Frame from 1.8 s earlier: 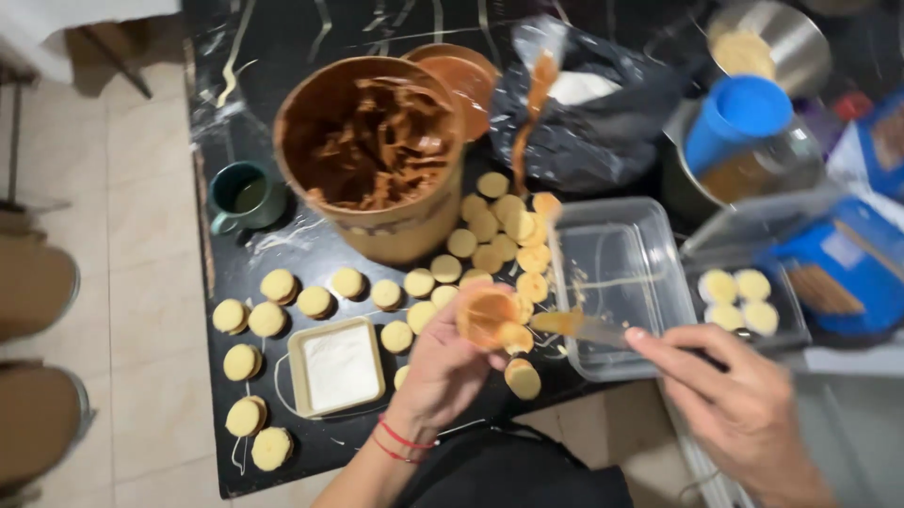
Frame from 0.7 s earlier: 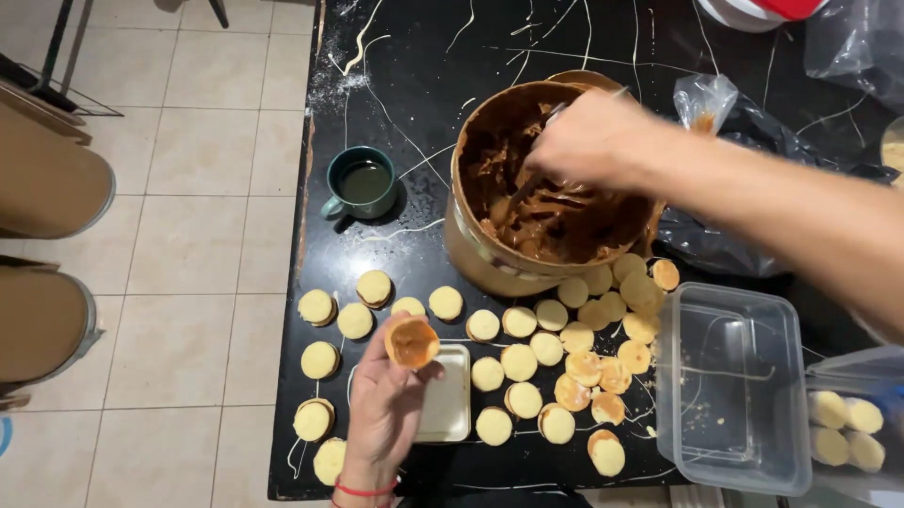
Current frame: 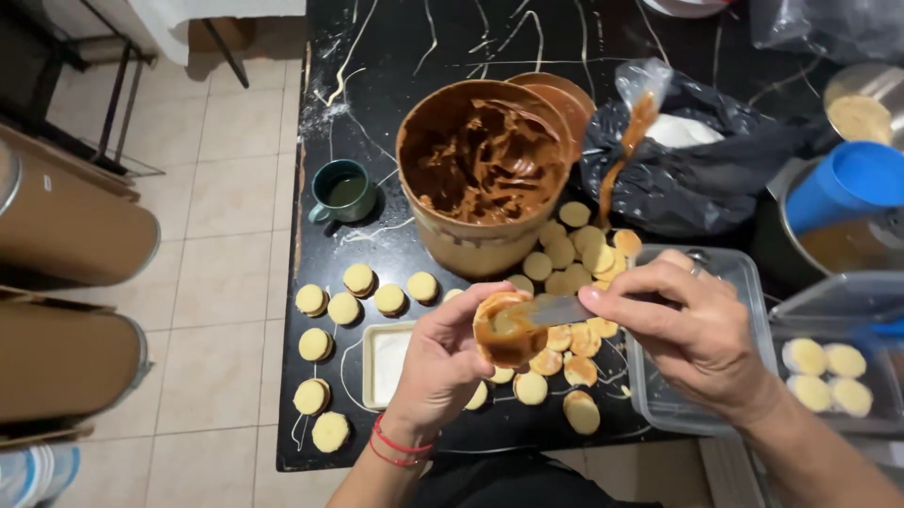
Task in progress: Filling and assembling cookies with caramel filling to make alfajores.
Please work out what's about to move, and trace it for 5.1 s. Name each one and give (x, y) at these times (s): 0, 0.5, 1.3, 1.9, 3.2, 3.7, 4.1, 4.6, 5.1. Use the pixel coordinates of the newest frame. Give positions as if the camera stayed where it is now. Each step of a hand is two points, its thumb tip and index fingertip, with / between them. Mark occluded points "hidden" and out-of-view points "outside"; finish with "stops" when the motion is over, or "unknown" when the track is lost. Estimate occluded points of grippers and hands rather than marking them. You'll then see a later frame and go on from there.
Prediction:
metal spreading knife: (562, 310) (680, 379) (648, 415) (657, 248) (622, 360) (639, 369) (620, 378) (629, 385) (657, 373)
round cookie base with caramel: (508, 329) (568, 401) (569, 414) (485, 359) (548, 357) (547, 362) (567, 360) (610, 376) (615, 372)
round pale cookie: hidden hidden hidden hidden (561, 339) (546, 356) (556, 356) (597, 374) (601, 367)
left hand: (490, 364)/(505, 285) (547, 441)/(557, 349) (540, 459)/(567, 360) (468, 369)/(491, 341) (544, 372)/(544, 331) (541, 353)/(545, 333) (545, 346)/(562, 342) (588, 365)/(612, 343) (599, 364)/(611, 328)
right hand: (621, 319)/(594, 293) (784, 386)/(744, 358) (732, 435)/(695, 400) (623, 300)/(621, 285) (576, 358)/(573, 336) (601, 395)/(596, 358) (650, 407)/(639, 375) (642, 401)/(640, 377) (699, 393)/(689, 364)

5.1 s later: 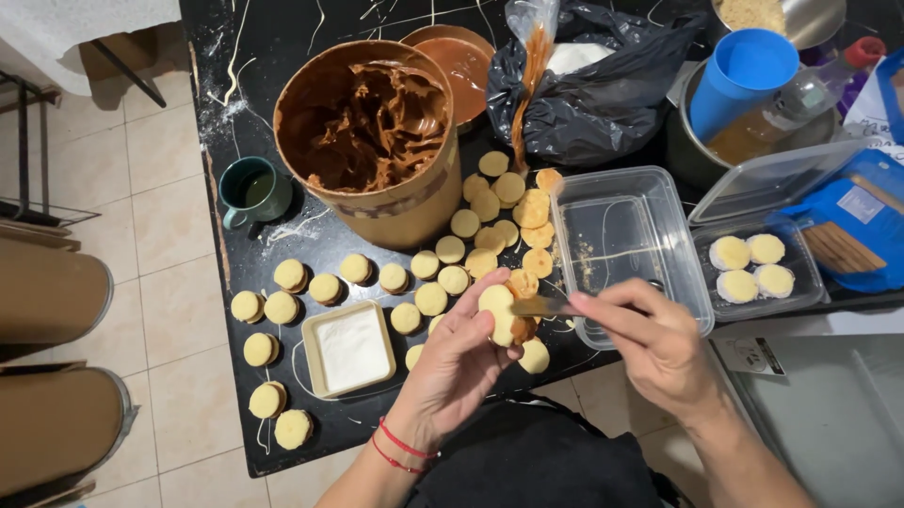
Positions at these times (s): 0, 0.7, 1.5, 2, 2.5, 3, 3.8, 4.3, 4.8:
metal spreading knife: (557, 308) (567, 316) (566, 314) (558, 317) (545, 338) (543, 319) (546, 349) (536, 313) (522, 321)
round cookie base with caramel: (511, 316) (510, 320) (512, 322) (497, 324) (518, 335) (496, 330) (509, 337) (484, 322) (465, 327)
round pale cookie: (497, 315) (499, 320) (500, 321) (486, 324) (501, 337) (483, 331) (489, 340) (470, 323) (450, 328)
left hand: (487, 312)/(508, 273) (495, 321)/(509, 273) (493, 323)/(505, 266) (482, 322)/(489, 268) (483, 332)/(518, 276) (477, 331)/(482, 268) (470, 331)/(504, 275) (459, 323)/(473, 267) (440, 334)/(451, 274)
right hand: (601, 317)/(580, 292) (614, 327)/(586, 301) (617, 319)/(593, 298) (607, 328)/(579, 305) (579, 340)/(562, 325) (606, 324)/(568, 305) (581, 349)/(560, 343) (598, 320)/(560, 302) (574, 327)/(540, 310)

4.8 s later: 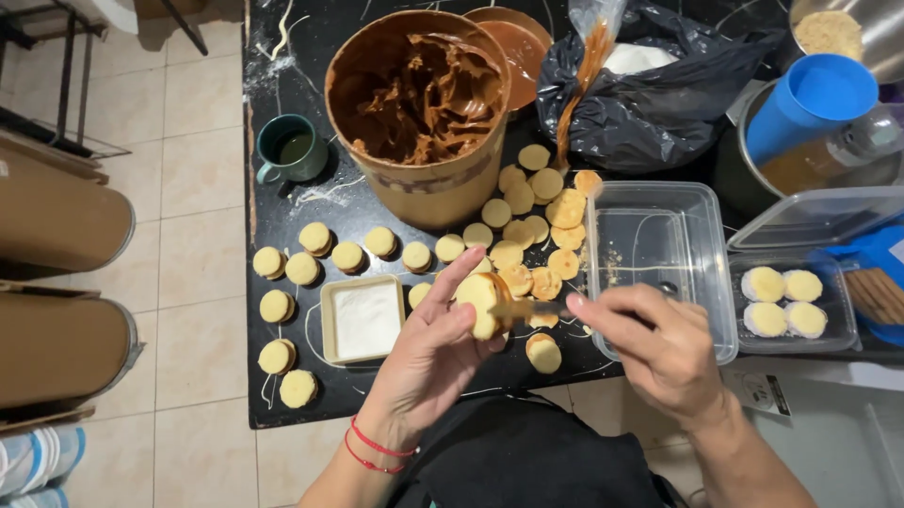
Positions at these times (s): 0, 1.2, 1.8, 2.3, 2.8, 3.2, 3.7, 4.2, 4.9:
metal spreading knife: (551, 308) (512, 327) (531, 326) (569, 324) (580, 324) (727, 349) (875, 434) (786, 336) (782, 301)
round cookie base with caramel: (493, 306) hidden (367, 322) (380, 325) (382, 325) (617, 292) hidden hidden hidden
left hand: (470, 309)/(482, 254) (364, 319)/(369, 306) (359, 330)/(370, 309) (366, 336)/(380, 302) (367, 341)/(381, 306) (588, 311)/(628, 274) (731, 302)/(744, 277) (712, 296)/(716, 283) (726, 313)/(724, 297)
right hand: (601, 321)/(572, 299) (547, 344)/(527, 319) (566, 345)/(547, 319) (598, 346)/(583, 320) (620, 351)/(606, 325) (750, 393)/(748, 367) (877, 470)/(881, 451) (785, 362)/(766, 355) (790, 328)/(776, 330)

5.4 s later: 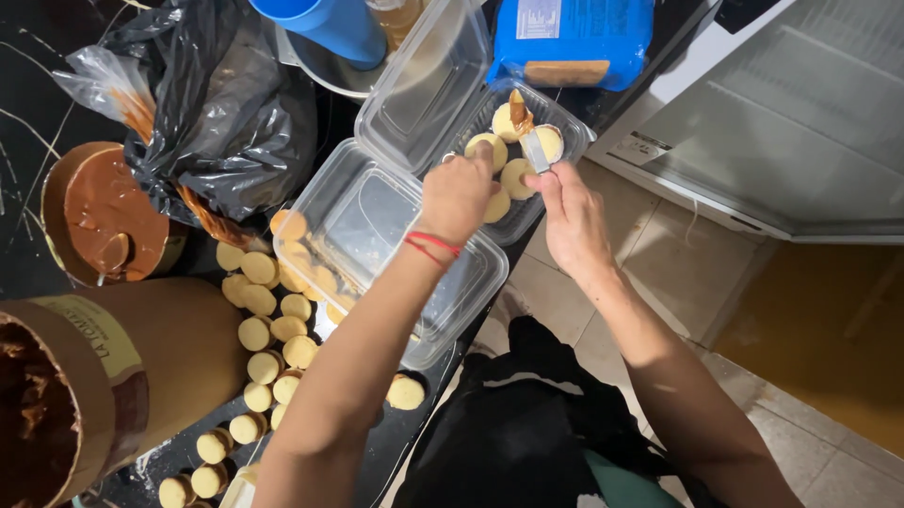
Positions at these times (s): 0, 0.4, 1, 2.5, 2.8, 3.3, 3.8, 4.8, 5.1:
metal spreading knife: (533, 147) (584, 162) (541, 185) outside outside (28, 390) outside outside outside
round cookie base with caramel: hidden hidden hidden (244, 413) (239, 484) outside outside outside outside
left hand: (497, 187)/(478, 162) (492, 190)/(481, 159) (478, 189)/(456, 159) (220, 400)/(233, 402) (221, 482)/(229, 478) outside outside outside outside
right hand: (548, 172)/(540, 171) (585, 193)/(577, 200) (552, 209)/(543, 220) outside (14, 384)/(6, 379) outside outside outside outside

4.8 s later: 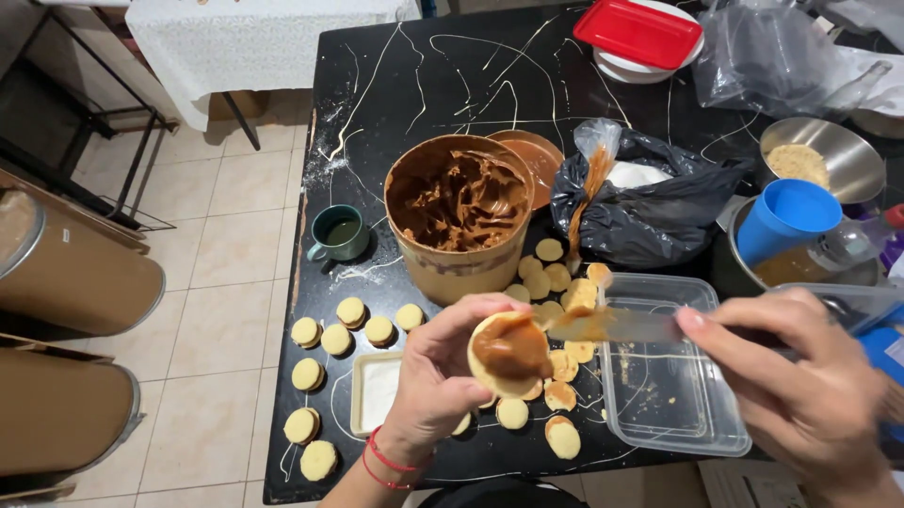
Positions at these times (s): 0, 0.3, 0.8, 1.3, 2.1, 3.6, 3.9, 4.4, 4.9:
metal spreading knife: (638, 327) (614, 357) (647, 318) (630, 370) (660, 322) (607, 318) (584, 371) (526, 390) (480, 299)
round cookie base with caramel: (508, 353) (522, 347) (524, 365) (521, 341) (469, 335) (486, 401) (511, 393) (489, 398) (428, 405)
round pale cookie: hidden hidden hidden hidden hidden (548, 351) (523, 369) (485, 394) (422, 405)
left hand: (488, 385)/(513, 308) (517, 387)/(514, 306) (508, 402)/(528, 321) (522, 386)/(505, 305) (450, 369)/(489, 305) (477, 415)/(479, 383) (504, 409)/(506, 376) (485, 391)/(490, 370) (417, 405)/(425, 382)
right hand: (705, 359)/(690, 314) (719, 373)/(664, 332) (739, 349)/(696, 316) (694, 408)/(672, 365) (694, 352)/(686, 326) (554, 363)/(556, 349) (535, 382)/(535, 369) (513, 400)/(503, 378) (458, 202)/(467, 205)

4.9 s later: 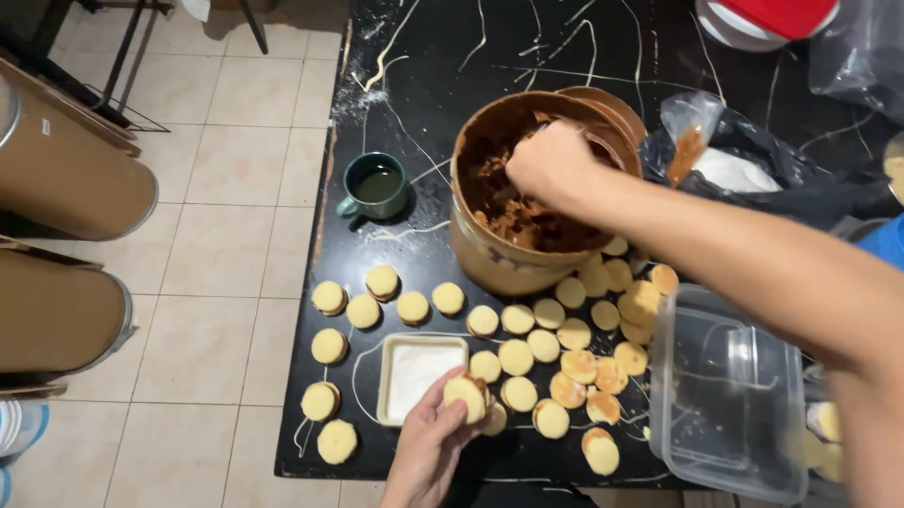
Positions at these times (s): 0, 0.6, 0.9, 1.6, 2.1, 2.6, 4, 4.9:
metal spreading knife: (555, 301) (512, 192) (585, 228) (635, 462) (665, 488) outside outside (668, 454)
round cookie base with caramel: (470, 401) (444, 391) (458, 380) (593, 464) (616, 481) (606, 471) (632, 469) (618, 471)
round pale cookie: (463, 399) (437, 393) (450, 383) (569, 467) (591, 481) (579, 472) (603, 468) (596, 470)
left hand: (461, 401)/(466, 371) (434, 390)/(442, 366) (443, 382)/(457, 348) (547, 465)/(589, 433) (585, 497)/(609, 427) (572, 485)/(591, 408) (603, 489)/(606, 378) (595, 490)/(599, 378)
right hand: (534, 173)/(542, 177) (545, 178)/(552, 183) (637, 215)/(635, 222) (675, 471)/(670, 460) outside/(717, 490) outside/(692, 504) outside (736, 482)/(725, 458)

